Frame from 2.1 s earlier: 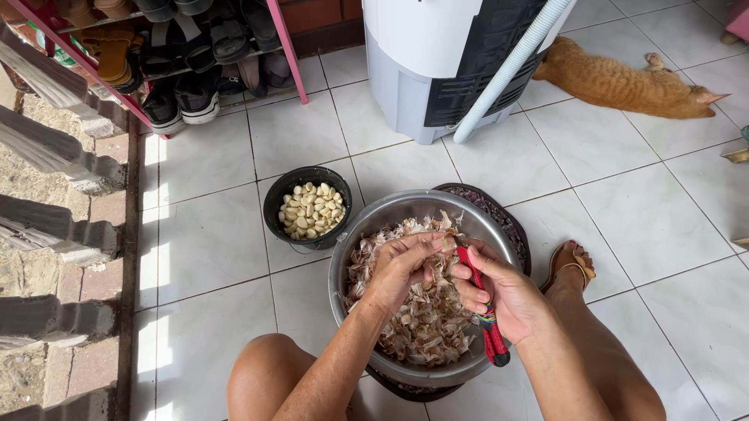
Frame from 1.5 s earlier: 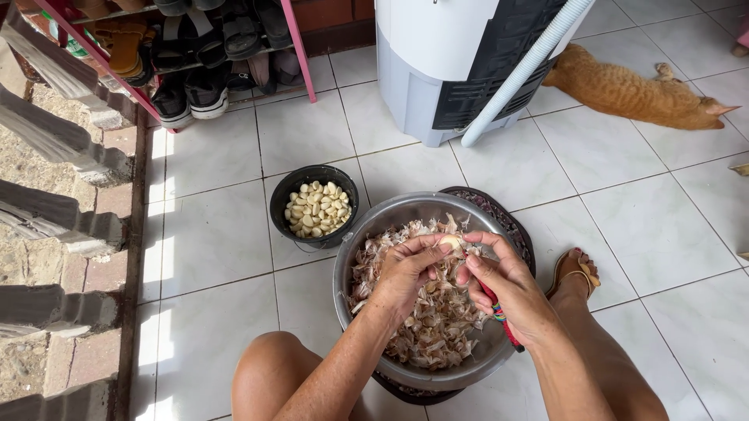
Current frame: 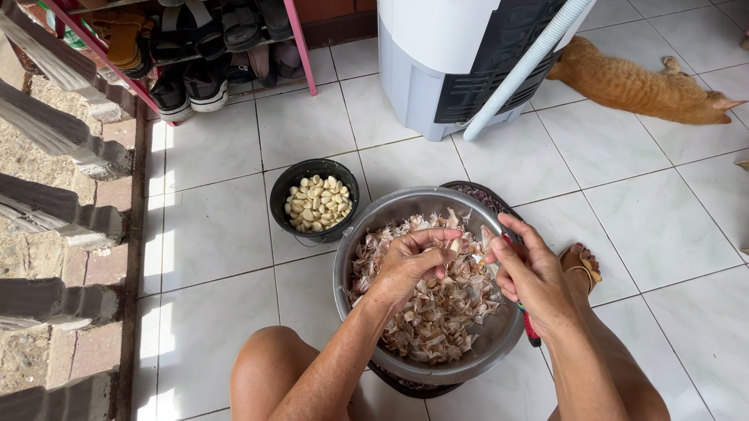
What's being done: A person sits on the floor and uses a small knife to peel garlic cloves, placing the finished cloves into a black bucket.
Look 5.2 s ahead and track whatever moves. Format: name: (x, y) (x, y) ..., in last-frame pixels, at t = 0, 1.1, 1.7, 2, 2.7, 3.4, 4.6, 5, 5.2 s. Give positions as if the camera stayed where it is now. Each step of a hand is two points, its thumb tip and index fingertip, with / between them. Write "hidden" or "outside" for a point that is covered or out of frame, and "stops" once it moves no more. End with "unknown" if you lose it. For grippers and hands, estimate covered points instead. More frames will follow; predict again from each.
red utility knife: (523, 304) (497, 261) (509, 273) (491, 285) (493, 300) (494, 298) (509, 281) (509, 290) (508, 289)
garlic clove: hidden (409, 234) (466, 247) (457, 235) (460, 238) (455, 240) (470, 254) stops
left hand: (454, 257)/(458, 233) (383, 208)/(416, 201) (464, 249)/(462, 242) (452, 237)/(453, 232) (456, 243)/(459, 234) (453, 240)/(458, 229) (464, 257)/(469, 245) (450, 243)/(457, 241) (463, 251)/(466, 243)
right hand: (500, 241)/(500, 219) (471, 258)/(467, 250) (478, 248)/(481, 241) (480, 255)/(464, 231) (474, 250)/(467, 235) (483, 248)/(462, 236) (482, 255)/(475, 260) (489, 252)/(483, 259) (485, 255)/(479, 263)

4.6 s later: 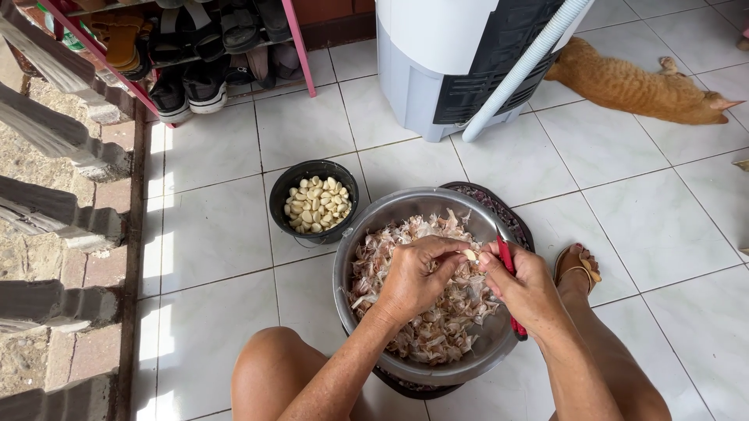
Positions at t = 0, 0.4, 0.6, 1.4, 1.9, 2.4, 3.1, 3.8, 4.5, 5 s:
red utility knife: (509, 281) (510, 289) (508, 288) (505, 283) (500, 286) (507, 281) (512, 260) (502, 287) (499, 261) (507, 280)
garlic clove: (470, 254) (470, 253) (471, 251) (467, 248) (447, 233) (469, 247) (453, 240) (467, 245) (468, 252) (455, 242)
left hand: (465, 256)/(470, 245) (451, 243)/(458, 240) (463, 250)/(466, 242) (473, 253)/(466, 243) (442, 238)/(444, 233) (465, 258)/(465, 247) (447, 242)/(448, 237) (466, 254)/(462, 238) (462, 253)/(465, 246) (446, 241)/(451, 235)
right hand: (482, 254)/(476, 260) (489, 251)/(484, 258) (485, 254)/(480, 262) (472, 248)/(475, 252) (482, 257)/(480, 251) (472, 250)/(476, 251) (487, 255)/(487, 251) (477, 248)/(481, 252) (476, 250)/(470, 259) (478, 255)/(476, 244)

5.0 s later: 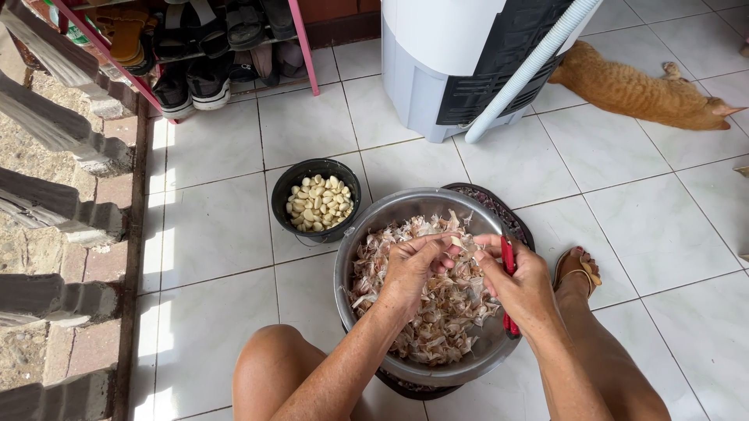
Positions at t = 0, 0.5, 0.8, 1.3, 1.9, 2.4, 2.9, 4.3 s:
left hand: (449, 241)/(454, 235) (462, 248)/(464, 243) (458, 249)/(461, 246) (383, 222)/(387, 220) (414, 288)/(405, 255) (478, 338)/(483, 306) (479, 317)/(462, 300) (477, 278)/(480, 221)
right hand: (481, 255)/(478, 245) (470, 264)/(469, 258) (473, 264)/(470, 259) (485, 264)/(482, 257) (492, 269)/(498, 281) (489, 270)/(510, 289) (492, 269)/(515, 291) (483, 258)/(500, 241)

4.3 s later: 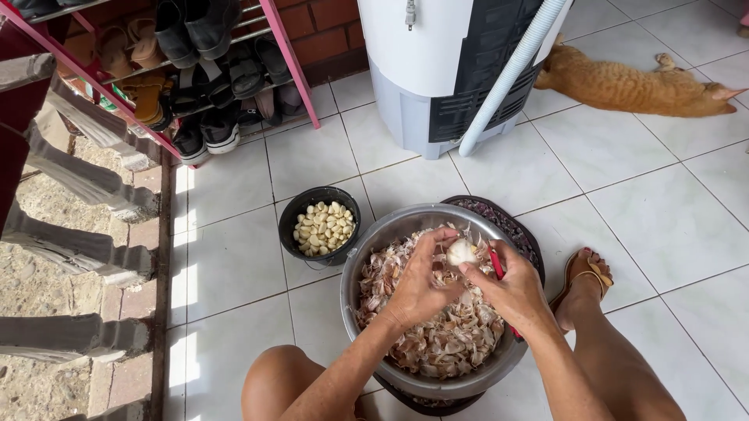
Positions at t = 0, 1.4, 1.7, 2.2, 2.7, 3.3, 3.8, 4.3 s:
red utility knife: (500, 274) (481, 313) (486, 314) (496, 278) (500, 271) (476, 278) (469, 278) (493, 266)
white garlic bulb: (462, 251) (442, 253) (446, 251) (447, 259) (432, 250) (438, 271) (438, 268) (432, 277)
left hand: (458, 285)/(457, 231) (449, 270)/(434, 236) (440, 262)/(443, 239) (451, 277)/(443, 240) (428, 255)/(433, 234) (446, 292)/(437, 268) (443, 283)/(433, 260) (436, 289)/(434, 267)
right hand: (464, 265)/(482, 249) (472, 255)/(461, 251) (474, 251)/(468, 264) (464, 264)/(468, 261) (496, 239)/(501, 241) (455, 274)/(454, 263) (461, 273)/(462, 272) (487, 275)/(487, 263)

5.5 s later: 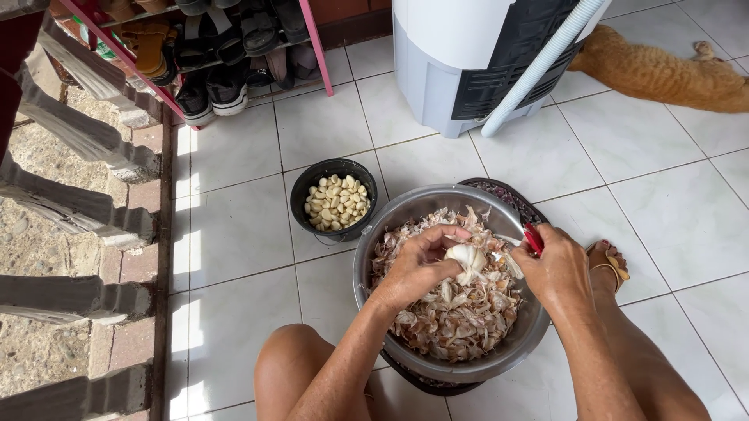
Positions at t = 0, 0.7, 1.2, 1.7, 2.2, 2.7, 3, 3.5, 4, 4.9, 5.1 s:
red utility knife: (532, 241) (510, 256) (518, 251) (521, 259) (533, 273) (521, 260) (528, 245) (513, 254) (530, 253) (526, 288) (522, 291)
white garlic bulb: (465, 260) (468, 243) (477, 243) (471, 248) (475, 243) (475, 244) (477, 245) (474, 249) (475, 242) (480, 259) (478, 267)
left hand: (462, 270)/(469, 236) (481, 261)/(460, 228) (477, 263)/(469, 218) (475, 266)/(480, 238) (485, 265)/(469, 228) (491, 263)/(463, 238) (481, 258)/(466, 232) (477, 265)/(474, 233) (485, 260)/(470, 225) (489, 279)/(494, 233) (483, 279)/(500, 250)
right hand: (524, 246)/(529, 245) (484, 250)/(487, 250) (492, 253)/(496, 248) (491, 258)/(492, 254) (494, 258)/(500, 235) (501, 243)/(497, 239) (511, 226)/(505, 225) (493, 241)/(493, 242) (502, 248)/(508, 246) (491, 259)/(491, 256) (481, 266)/(485, 262)

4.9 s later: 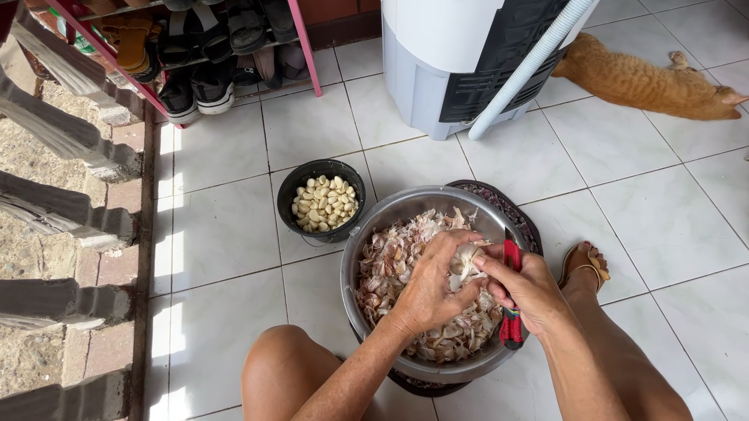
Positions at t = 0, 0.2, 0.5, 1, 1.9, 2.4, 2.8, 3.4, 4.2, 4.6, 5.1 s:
red utility knife: (511, 290) (508, 293) (498, 293) (494, 294) (512, 275) (511, 279) (516, 273) (493, 283) (498, 289) (501, 292) (510, 305)
white garlic bulb: (467, 262) (465, 270) (458, 262) (458, 272) (397, 254) (411, 266) (423, 274) hidden hidden hidden hidden
garlic clove: hidden hidden hidden hidden (495, 232) (467, 255) (496, 243) (460, 240) (461, 247) (466, 242) (457, 237)
garlic clove: hidden hidden hidden hidden hidden hidden (441, 241) (431, 249) (438, 259) (428, 246) (426, 245)
left hand: (475, 281)/(480, 236) (469, 281)/(486, 253) (467, 278)/(468, 245) (461, 287)/(471, 269) (406, 233)/(404, 221) (470, 262)/(466, 247) (443, 247)/(450, 235) (461, 245)/(464, 242) (461, 252)/(459, 252) (455, 246)/(457, 240) (456, 244)/(451, 240)
right hand: (477, 262)/(477, 258) (468, 269)/(471, 265) (461, 266)/(464, 265) (464, 274)/(469, 274) (504, 239)/(487, 225) (471, 261)/(473, 250) (507, 234)/(493, 228) (483, 259)/(466, 233) (475, 261)/(469, 245) (487, 255)/(476, 244) (484, 254)/(480, 231)

